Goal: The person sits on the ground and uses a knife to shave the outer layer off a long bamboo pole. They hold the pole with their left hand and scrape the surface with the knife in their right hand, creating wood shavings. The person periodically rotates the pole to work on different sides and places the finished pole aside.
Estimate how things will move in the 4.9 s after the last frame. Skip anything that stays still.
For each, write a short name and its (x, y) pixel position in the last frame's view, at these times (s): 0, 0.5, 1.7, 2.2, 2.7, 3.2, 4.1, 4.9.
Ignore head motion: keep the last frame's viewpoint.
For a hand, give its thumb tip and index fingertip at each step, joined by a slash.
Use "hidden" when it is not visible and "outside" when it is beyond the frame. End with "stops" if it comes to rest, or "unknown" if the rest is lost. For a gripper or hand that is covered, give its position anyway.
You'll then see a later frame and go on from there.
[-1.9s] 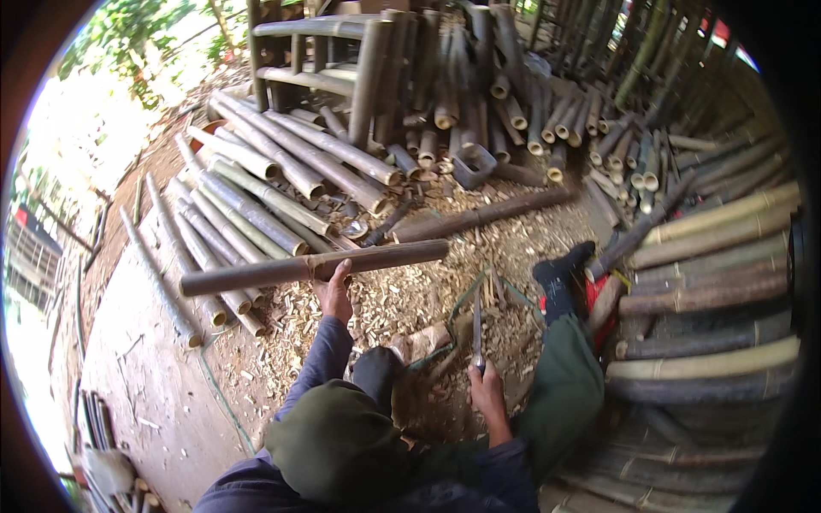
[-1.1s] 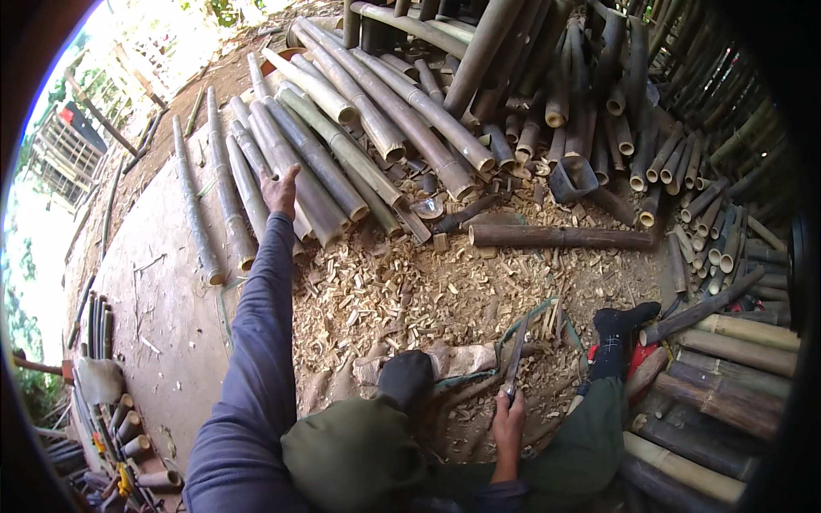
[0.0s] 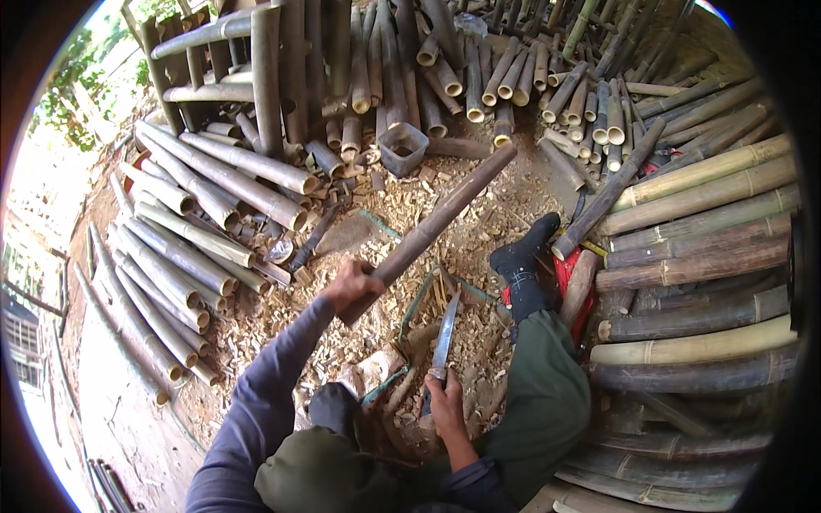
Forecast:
dark brown bamboo pole: (430, 231) (284, 262) (227, 355) (219, 357) (214, 365) (216, 369) stops
long knife with black handle: (443, 349) (446, 354) (375, 355) (369, 351) (381, 376) (381, 370) (372, 358) (363, 355)
left hand: (380, 288)/(377, 278) (218, 209)/(252, 205) (211, 322)/(204, 322) (211, 331)/(204, 325) (210, 348)/(199, 330) (201, 339)/(196, 338) (197, 347)/(191, 340) (196, 342)/(189, 343)
right hand: (428, 376)/(429, 377) (444, 376)/(439, 374) (384, 391)/(397, 386) (374, 397)/(387, 391) (384, 401)/(396, 392) (388, 399)/(401, 392) (383, 397)/(395, 389) (377, 396)/(391, 388)

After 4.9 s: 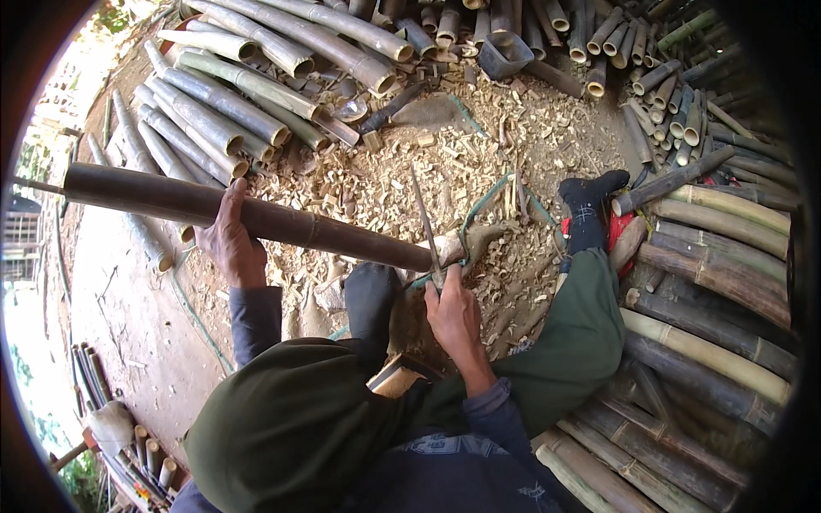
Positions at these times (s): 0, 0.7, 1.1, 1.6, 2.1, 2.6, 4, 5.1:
dark brown bamboo pole: (259, 219) (257, 216) (258, 215) (259, 219) (257, 214) (258, 220) (236, 172) (250, 146)
long knife with black handle: (428, 237) (435, 251) (442, 256) (443, 239) (447, 226) (449, 229) (470, 252) (483, 113)
left hand: (240, 184)/(226, 188) (246, 177)/(228, 180) (249, 177)/(232, 178) (231, 188)/(221, 186) (237, 188)/(223, 176) (227, 189)/(218, 187) (186, 151)/(181, 140) (293, 186)/(226, 107)
right hand: (432, 285)/(448, 280) (437, 287)/(451, 283) (441, 285)/(457, 281) (440, 285)/(455, 280) (440, 283)/(455, 280) (436, 284)/(453, 278) (455, 296)/(458, 292) (483, 242)/(486, 238)

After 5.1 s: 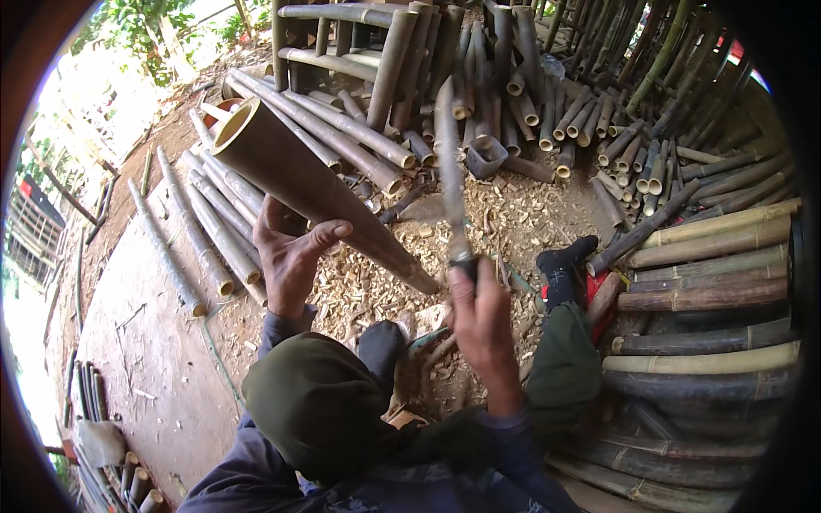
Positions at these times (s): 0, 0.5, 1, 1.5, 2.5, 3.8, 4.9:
dark brown bamboo pole: (333, 205) (341, 207) (347, 205) (351, 208) (358, 205) (365, 209) (347, 203)
long knife with black handle: (453, 199) (452, 198) (449, 202) (455, 227) (460, 245) (590, 225) (475, 222)
left hand: (354, 226)/(320, 184) (365, 231)/(330, 182) (369, 227)/(338, 182) (376, 227)/(345, 185) (375, 236)/(361, 205) (380, 225)/(352, 190) (367, 210)/(330, 179)
right hand: (457, 276)/(462, 278) (462, 267)/(463, 272) (461, 267)/(469, 271) (460, 279)/(470, 282) (456, 297)/(465, 294) (497, 276)/(502, 273) (457, 283)/(467, 282)

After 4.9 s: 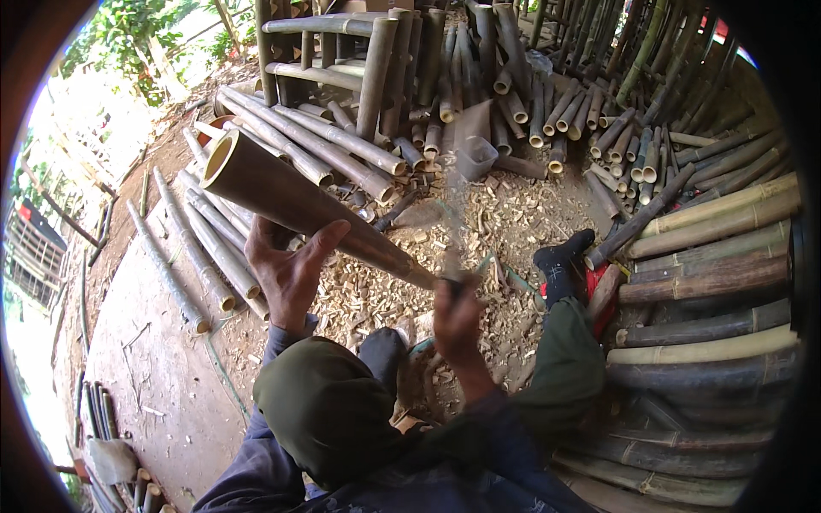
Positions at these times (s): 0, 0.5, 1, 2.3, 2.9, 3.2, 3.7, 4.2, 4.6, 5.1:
dark brown bamboo pole: (323, 218) (339, 213) (326, 226) (325, 231) (324, 238) (324, 242) (297, 227) (362, 265) (357, 296) (358, 296)
long knife with black handle: (455, 224) (433, 260) (481, 210) (460, 286) (454, 282) (460, 237) (461, 302) (478, 315) (484, 322) (469, 321)
left hand: (342, 224)/(306, 196) (347, 221)/(314, 196) (344, 221)/(304, 200) (339, 221)/(296, 203) (326, 251)/(305, 223) (328, 260)/(310, 228) (286, 220)/(255, 192) (411, 257)/(415, 227) (374, 306)/(369, 307) (330, 298)/(328, 309)
right hand: (442, 287)/(453, 285) (440, 298)/(451, 294) (448, 287)/(454, 285) (451, 321)/(453, 329) (450, 321)/(452, 326) (439, 305)/(446, 302) (460, 341)/(462, 347) (473, 347)/(471, 354) (476, 350)/(479, 350) (462, 352)/(467, 344)

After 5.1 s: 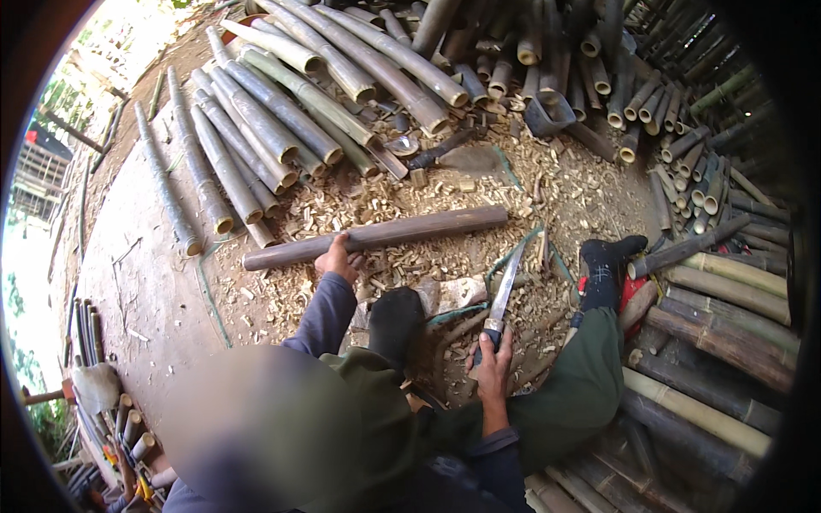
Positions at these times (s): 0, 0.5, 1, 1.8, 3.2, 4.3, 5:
dark brown bamboo pole: (377, 236) (379, 214) (334, 208) (319, 234) (303, 230) stops
long knife with black handle: (500, 301) (511, 317) (498, 308) (475, 281) (472, 268) (468, 281) (460, 283)
left hand: (344, 233)/(340, 243) (336, 195)/(337, 208) (258, 171)/(268, 168) (279, 179)/(278, 182) (266, 179)/(264, 186) (276, 181)/(269, 171) (271, 184)/(262, 179)
right hand: (484, 334)/(490, 325) (488, 337)/(493, 335) (482, 332)/(490, 322) (463, 330)/(475, 326) (456, 323)/(469, 320) (459, 321)/(473, 318) (452, 325)/(468, 320)

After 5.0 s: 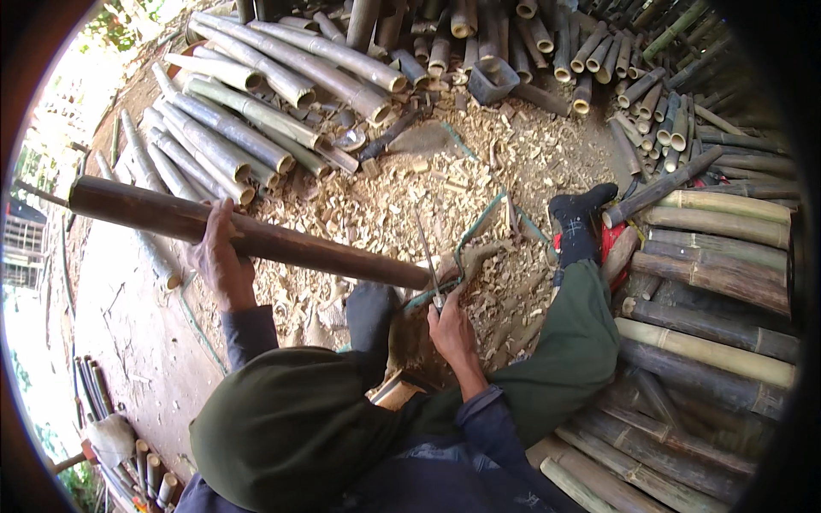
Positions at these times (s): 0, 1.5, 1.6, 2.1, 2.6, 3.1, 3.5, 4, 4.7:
dark brown bamboo pole: (257, 239) (253, 249) (255, 245) (254, 250) (256, 248) (252, 257) (248, 260) (244, 268) (239, 246)
long knife with black handle: (428, 263) (459, 245) (434, 284) (434, 274) (436, 268) (428, 255) (434, 260) (447, 245) (432, 269)
left hand: (222, 203)/(214, 201) (217, 216)/(206, 209) (216, 216)/(206, 208) (218, 218)/(206, 214) (204, 234)/(201, 218) (217, 235)/(200, 220) (218, 255)/(201, 223) (224, 283)/(211, 227) (254, 263)/(240, 203)

